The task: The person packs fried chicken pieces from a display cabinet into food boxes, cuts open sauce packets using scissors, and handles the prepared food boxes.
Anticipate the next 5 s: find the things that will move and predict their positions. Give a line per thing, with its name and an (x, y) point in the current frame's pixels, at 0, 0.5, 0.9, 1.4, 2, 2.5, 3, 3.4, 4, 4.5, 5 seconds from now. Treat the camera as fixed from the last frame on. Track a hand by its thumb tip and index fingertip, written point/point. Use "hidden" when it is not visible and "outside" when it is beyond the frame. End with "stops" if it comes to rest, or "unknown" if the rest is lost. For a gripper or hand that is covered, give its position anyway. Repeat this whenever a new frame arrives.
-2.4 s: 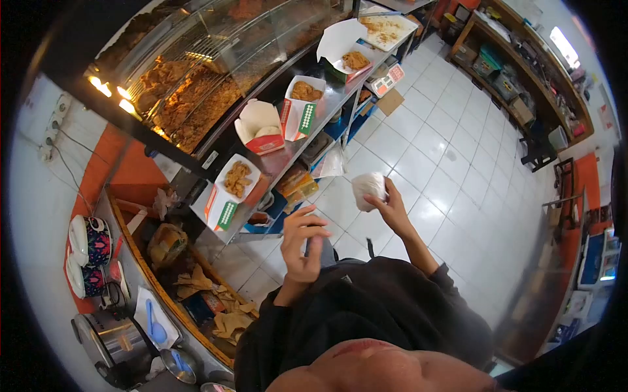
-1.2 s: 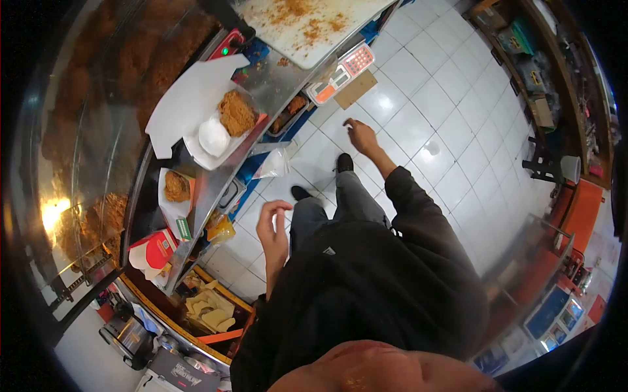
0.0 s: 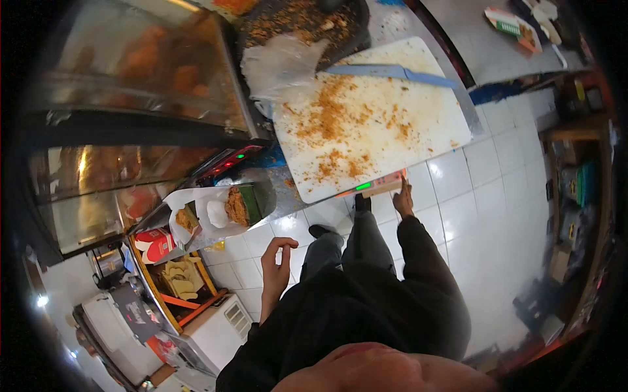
handful of fried chicken bites: hidden hidden hidden hidden hidden hidden hidden hidden (68, 254) (100, 277) (296, 253)
left hand: (288, 245)/(293, 245) (255, 280)/(260, 280) (220, 289)/(223, 288) (207, 290)/(196, 287) (169, 315)/(157, 308) (133, 296)/(132, 293) (132, 294)/(132, 293) (134, 292)/(134, 290) (133, 289)/(133, 288) (140, 288)/(142, 287) (202, 296)/(205, 298)
right hand: (398, 193)/(404, 176) (282, 111)/(265, 95) (240, 75)/(263, 46) (197, 291)/(204, 264) (116, 301)/(101, 288) (65, 232)/(60, 217) (59, 226)/(55, 211) (60, 216)/(58, 199) (69, 252)/(66, 255) (98, 280)/(93, 271) (304, 253)/(303, 241)

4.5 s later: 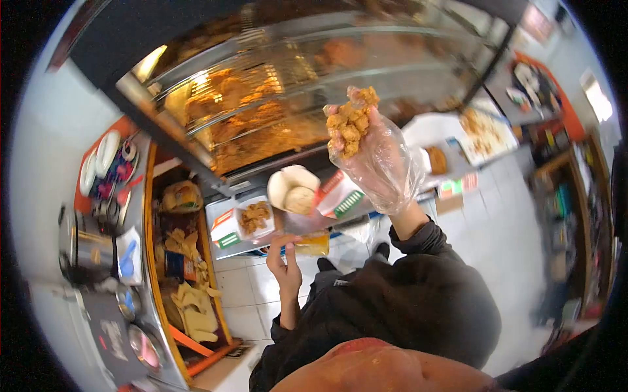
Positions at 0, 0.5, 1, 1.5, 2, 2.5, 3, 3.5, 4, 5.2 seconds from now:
handful of fried chicken bites: (350, 120) (473, 197) hidden hidden hidden hidden hidden hidden hidden hidden
left hand: (290, 243)/(296, 241) (444, 219)/(448, 220) (441, 212)/(443, 213) (328, 242)/(334, 240) (243, 278)/(248, 274) (237, 276)/(242, 273) (238, 279)/(243, 275) (234, 281)/(238, 277) (234, 277)/(239, 273) (337, 235)/(342, 236)
right hand: (377, 108)/(351, 94) (480, 193)/(475, 187) (467, 170)/(475, 165) (363, 114)/(353, 86) (190, 46)/(196, 37) (193, 37)/(197, 27) (200, 37)/(202, 24) (187, 57)/(174, 39) (176, 58)/(159, 51) (514, 186)/(511, 176)

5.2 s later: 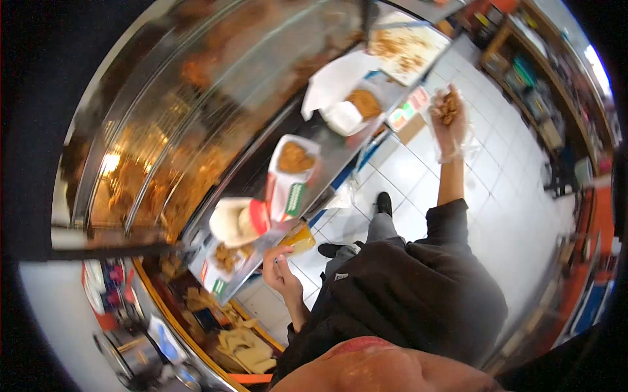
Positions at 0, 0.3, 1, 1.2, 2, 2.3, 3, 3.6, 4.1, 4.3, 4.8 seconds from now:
handful of fried chicken bites: (447, 108) (416, 134) hidden hidden hidden hidden hidden hidden hidden hidden hidden
handful of fried chicken bites: hidden hidden hidden hidden hidden hidden hidden (134, 138) (429, 103) hidden hidden
left hand: (280, 254)/(286, 251) (363, 185)/(369, 184) (344, 197)/(350, 194) (300, 249)/(304, 243) (233, 318)/(238, 310) (233, 314)/(237, 306) (246, 305)/(252, 299) (263, 281)/(268, 276) (380, 174)/(381, 177) (393, 167)/(396, 169) (365, 199)/(370, 199)
right hand: (458, 95)/(449, 85) (418, 121)/(416, 125) (412, 76)/(422, 65) (238, 142)/(209, 129) (86, 191)/(84, 173) (84, 193)/(82, 180) (79, 186)/(85, 175) (113, 150)/(124, 138) (435, 94)/(431, 96) (409, 86)/(409, 86) (420, 151)/(424, 143)

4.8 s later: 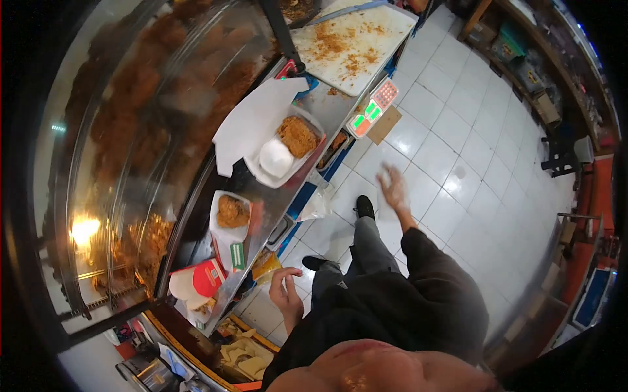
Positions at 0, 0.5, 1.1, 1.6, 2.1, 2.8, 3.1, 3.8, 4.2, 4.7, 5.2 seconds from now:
handful of fried chicken bites: hidden hidden hidden hidden (74, 323) (369, 148) (363, 101) hidden hidden hidden hidden
left hand: (289, 275)/(295, 273) (213, 357)/(216, 355) (203, 377)/(205, 374) (205, 377)/(206, 375) (210, 375)/(211, 372) (296, 275)/(301, 274) (343, 228)/(351, 228) (361, 199)/(366, 199) (346, 213)/(353, 211) (349, 211)/(355, 210) (361, 201)/(367, 201)
right hand: (379, 176)/(385, 163) (189, 341)/(172, 316) (54, 298)/(43, 283) (57, 290)/(48, 274) (73, 322)/(71, 321) (376, 135)/(373, 139) (365, 101)/(364, 98) (391, 110)/(389, 107) (367, 100)/(368, 100) (365, 95)/(367, 91) (393, 108)/(390, 107)

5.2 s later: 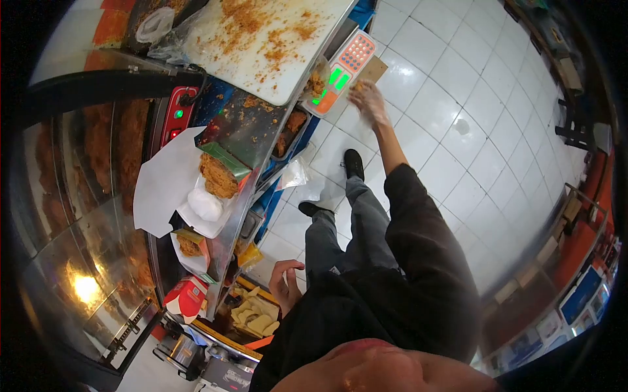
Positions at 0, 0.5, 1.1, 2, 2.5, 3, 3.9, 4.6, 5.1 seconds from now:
red paper rice box: (185, 299) (185, 299) (185, 299) (185, 299) (185, 299) (185, 299) (193, 317) (189, 312) (186, 305)
translucent plastic bowl: (316, 80) (316, 80) hidden hidden hidden (369, 120) (161, 291) (176, 300) (140, 287)
left hand: (290, 266)/(297, 265) (280, 282)/(287, 281) (235, 354)/(235, 353) (212, 300)/(217, 298) (233, 281)/(230, 277) (209, 316)/(204, 323) (204, 313)/(190, 318) (203, 309)/(189, 314) (201, 302)/(193, 311)
right hand: (361, 86)/(357, 83) (327, 177)/(325, 177) (157, 357)/(149, 362) (331, 83)/(335, 73) (335, 85)/(336, 73) (376, 138)/(386, 119) (172, 320)/(162, 310) (183, 322)/(167, 319) (170, 320)/(158, 312)

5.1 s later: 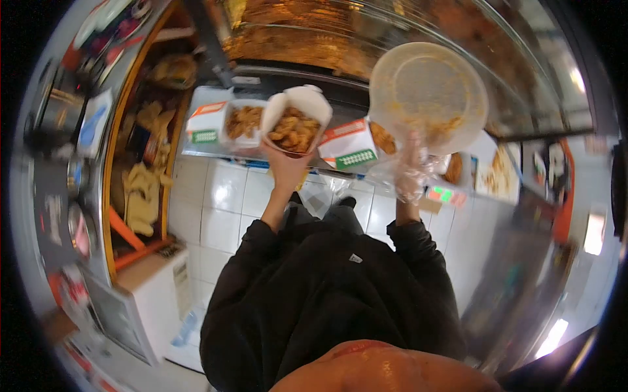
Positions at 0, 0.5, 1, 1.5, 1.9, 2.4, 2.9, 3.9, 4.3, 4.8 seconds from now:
translucent plastic bowl: (428, 98) (466, 217) hidden hidden hidden hidden hidden hidden hidden hidden
left hand: (313, 149)/(266, 130) (326, 170)/(298, 159) (436, 223)/(441, 212) (442, 199)/(442, 197) (408, 168)/(406, 167) (418, 191)/(416, 190) (486, 215)/(485, 215) (543, 259)/(543, 261) (545, 260)/(545, 261) (549, 260)/(549, 261)
right hand: (405, 138)/(427, 130) (455, 222)/(459, 225) (456, 196)/(457, 201) (450, 218)/(445, 215) (459, 215)/(465, 208) (449, 209)/(453, 204) (485, 251)/(483, 250) (519, 282)/(515, 283) (538, 286)/(538, 286) (540, 299)/(540, 299)

